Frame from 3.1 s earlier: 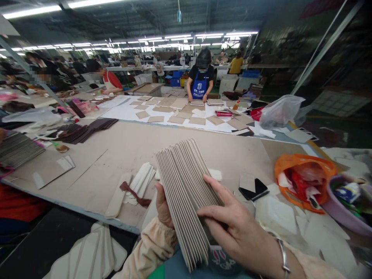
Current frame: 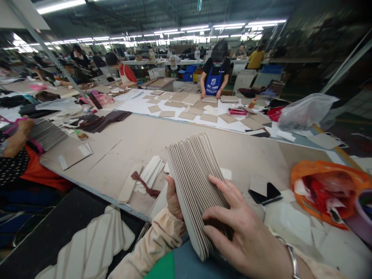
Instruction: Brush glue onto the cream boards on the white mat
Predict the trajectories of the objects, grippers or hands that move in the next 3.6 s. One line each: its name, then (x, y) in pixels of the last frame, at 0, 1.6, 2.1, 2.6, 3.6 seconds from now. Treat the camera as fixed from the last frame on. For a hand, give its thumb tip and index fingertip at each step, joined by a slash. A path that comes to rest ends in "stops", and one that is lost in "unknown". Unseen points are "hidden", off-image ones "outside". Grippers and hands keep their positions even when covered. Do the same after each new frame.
stack of cream boards: (198, 192) (216, 223) (194, 219) (191, 205) (184, 214)
stack of cream boards: (160, 203) (160, 203) (160, 203) (160, 203) (182, 191)
right hand: (215, 226)/(207, 222) (215, 222)/(223, 200) (192, 215)/(193, 202) (193, 207)/(193, 197) (186, 211)/(193, 198)

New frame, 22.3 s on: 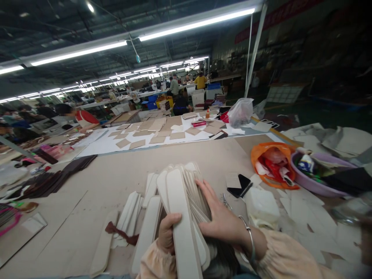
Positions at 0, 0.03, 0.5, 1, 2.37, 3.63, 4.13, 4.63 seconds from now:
loose stack of cream boards: (186, 221) (186, 220) (206, 213) (210, 214) (221, 218) (212, 237) (207, 232) (202, 230)
right hand: (198, 228)/(198, 181) (198, 226)/(200, 180) (210, 212)/(215, 181) (224, 213)/(225, 185) (222, 216)/(228, 202) (213, 242)/(218, 217) (221, 264)/(216, 223) (210, 245)/(210, 230)

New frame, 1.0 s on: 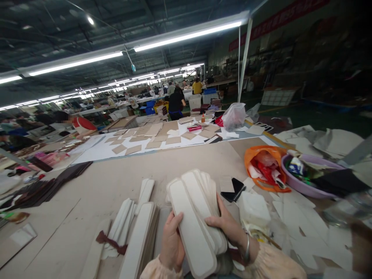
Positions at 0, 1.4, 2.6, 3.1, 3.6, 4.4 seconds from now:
loose stack of cream boards: (196, 221) (211, 224) (204, 244) (199, 239) (194, 237) (202, 237)
left hand: (184, 213)/(184, 209) (140, 189)/(137, 187) (200, 242)/(195, 238) (202, 248)/(195, 238) unknown
right hand: (209, 219)/(213, 191) (212, 222)/(219, 207) (204, 249)/(211, 223) (212, 273)/(208, 230) (201, 253)/(203, 237) (193, 222)/(200, 205)

